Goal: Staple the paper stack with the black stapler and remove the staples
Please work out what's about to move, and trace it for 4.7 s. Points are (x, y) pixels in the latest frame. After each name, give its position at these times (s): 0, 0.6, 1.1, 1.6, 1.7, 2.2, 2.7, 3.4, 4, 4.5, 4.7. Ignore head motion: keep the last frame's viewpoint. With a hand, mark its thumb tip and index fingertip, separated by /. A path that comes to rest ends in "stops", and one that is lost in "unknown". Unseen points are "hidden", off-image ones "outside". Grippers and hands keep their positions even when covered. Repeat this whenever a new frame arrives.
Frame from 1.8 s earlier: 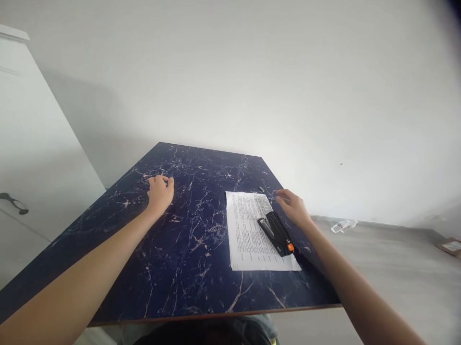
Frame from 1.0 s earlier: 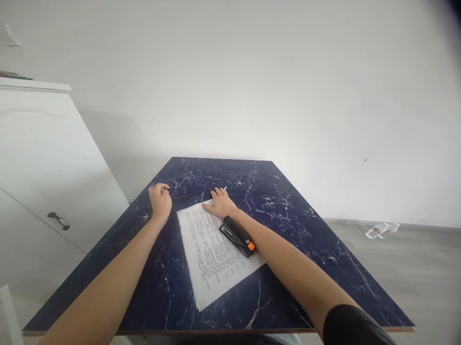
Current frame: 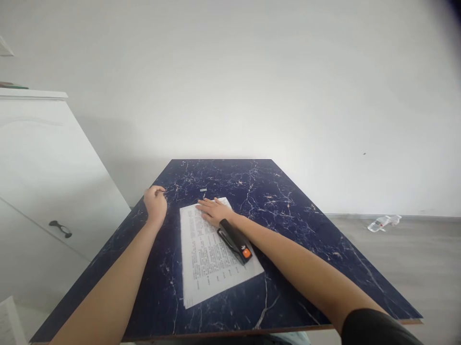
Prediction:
printed paper stack: (215, 249) (241, 244) (247, 243) stops
black stapler with orange button: (235, 241) (259, 245) (252, 236) (236, 211) (237, 211) (238, 211) (237, 209) (237, 202) (239, 211) stops
left hand: (164, 194)/(170, 192) (221, 224)/(228, 212) (221, 230)/(227, 215) (220, 229)/(223, 213) (221, 227)/(224, 213) (222, 225)/(222, 212) (216, 204)/(216, 196) (214, 202)/(212, 203) (233, 215)/(227, 208) (205, 197)/(204, 197) (201, 200)/(200, 195)
right hand: (202, 215)/(195, 208) (233, 199)/(231, 202) (249, 234)/(255, 233) (239, 206)/(231, 200) (247, 203)/(237, 200) (254, 210)/(240, 201) (240, 213)/(237, 207) (243, 207)/(238, 201) (232, 218)/(227, 213) (263, 194)/(268, 202) (265, 196)/(277, 204)

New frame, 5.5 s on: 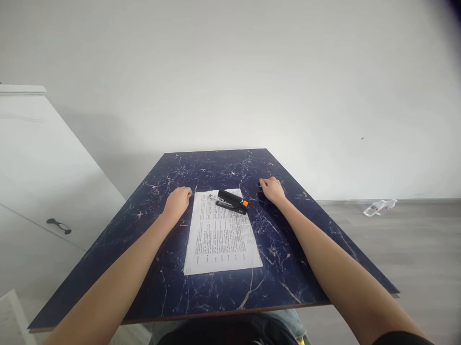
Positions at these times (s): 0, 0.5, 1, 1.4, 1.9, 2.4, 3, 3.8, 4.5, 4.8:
printed paper stack: (222, 230) (222, 230) (222, 230) (222, 230) (222, 230) (222, 230) (222, 232) (208, 204) stops
black stapler with orange button: (232, 201) (233, 201) (229, 205) (228, 205) (228, 206) (226, 211) (251, 187) (255, 198) (245, 206) (245, 208)
silver staple strip: (195, 187) (195, 190) (206, 201) hidden hidden hidden hidden hidden hidden hidden
left hand: (190, 195)/(194, 195) (195, 190)/(195, 190) (210, 205)/(212, 201) (213, 207)/(216, 207) (213, 210)/(218, 207) (219, 215)/(218, 208) (202, 205)/(191, 204) (186, 185)/(186, 182) stops
right hand: (262, 181)/(259, 183) (236, 191)/(235, 187) (226, 209)/(226, 205) (226, 209)/(227, 207) (226, 210)/(228, 207) (224, 215)/(223, 211) (248, 187)/(251, 186) (252, 201)/(250, 199) (234, 193)/(240, 206) (233, 197)/(242, 209)

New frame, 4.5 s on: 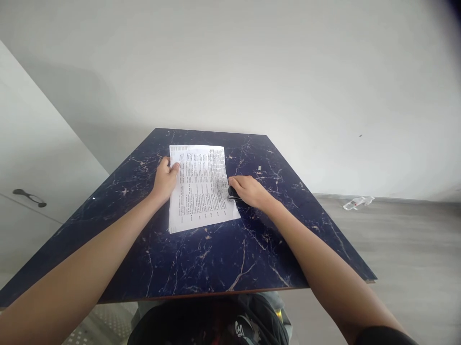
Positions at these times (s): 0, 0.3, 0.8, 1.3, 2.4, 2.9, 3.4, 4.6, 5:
printed paper stack: (201, 187) (202, 187) (202, 187) (202, 189) (254, 212) (263, 214) (220, 212) (223, 219) (220, 217)
black stapler with orange button: (241, 192) (240, 193) (239, 195) (242, 195) (271, 214) (280, 216) (238, 209) (240, 217) (236, 214)
left hand: (179, 164)/(179, 162) (181, 164)/(181, 161) (181, 164)/(181, 162) (182, 168)/(181, 168) (176, 171)/(174, 169) (173, 173)/(173, 170) (152, 160)/(153, 160) (201, 191)/(206, 185) (201, 192)/(205, 185)
right hand: (232, 177)/(237, 190) (230, 181)/(238, 194) (228, 185)/(234, 195) (231, 199)/(237, 198) (262, 211)/(261, 202) (255, 174)/(256, 167) (205, 171)/(217, 162) (228, 174)/(223, 179) (238, 217)/(240, 211)

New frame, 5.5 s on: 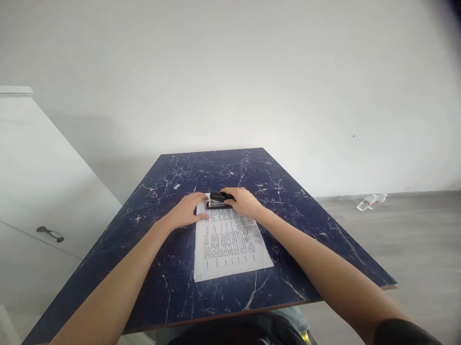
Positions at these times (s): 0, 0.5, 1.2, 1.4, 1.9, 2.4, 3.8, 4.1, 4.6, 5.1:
silver staple strip: (176, 186) (176, 186) (176, 186) (176, 186) (176, 186) (176, 186) hidden (186, 190) (203, 202) hidden
left hand: (209, 217)/(210, 200) (207, 218)/(210, 203) (209, 210)/(210, 195) (193, 188)/(198, 190) (194, 194)/(195, 193) (208, 195)/(204, 189) (179, 196)/(183, 194) (187, 192)/(190, 189) (205, 204)/(208, 203) (205, 205)/(206, 203)
right hand: (226, 201)/(219, 195) (240, 199)/(226, 195) (227, 205)/(224, 198) (229, 199)/(218, 197) (226, 199)/(220, 195) (214, 207)/(217, 193) (258, 183)/(256, 187) (259, 182)/(256, 183) (233, 195)/(226, 198) (231, 195)/(224, 199)

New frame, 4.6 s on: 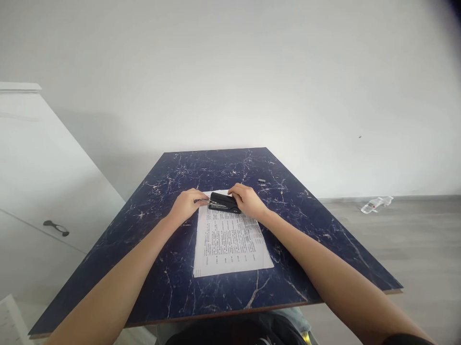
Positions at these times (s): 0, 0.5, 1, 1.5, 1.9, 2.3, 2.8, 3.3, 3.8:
printed paper stack: (230, 232) (230, 232) (230, 232) (230, 232) (230, 232) (230, 232) (230, 232) (229, 232) (218, 219)
black stapler with orange button: (225, 202) (224, 202) (223, 202) (230, 201) (224, 210) (230, 198) (228, 204) (240, 189) (258, 185)
left hand: (208, 201)/(211, 201) (208, 202)/(209, 200) (208, 203)/(210, 202) (207, 209)/(210, 197) (217, 224)/(217, 205) (208, 205)/(206, 192) (216, 210)/(216, 201) (204, 196)/(194, 197) (200, 192)/(200, 195)
right hand: (236, 193)/(229, 196) (235, 193)/(227, 196) (222, 205)/(221, 196) (229, 206)/(226, 198) (223, 217)/(217, 206) (229, 203)/(227, 195) (226, 209)/(224, 201) (237, 193)/(237, 186) (256, 187)/(257, 182)

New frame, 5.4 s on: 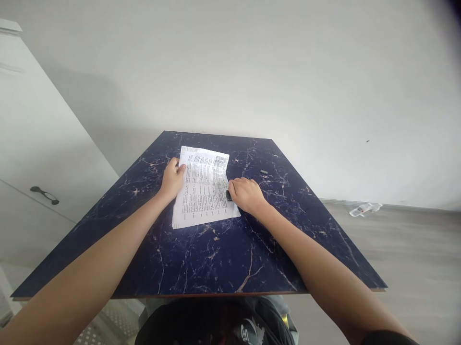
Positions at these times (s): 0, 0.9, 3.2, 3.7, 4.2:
printed paper stack: (205, 187) (202, 193) (189, 214) (217, 216) (217, 216)
black stapler with orange button: (238, 196) (251, 180) (197, 208) (226, 213) (225, 189)
right hand: (231, 184)/(234, 193) (244, 180)/(247, 181) (183, 189)/(174, 183) (216, 185)/(219, 190) (229, 194)/(225, 188)

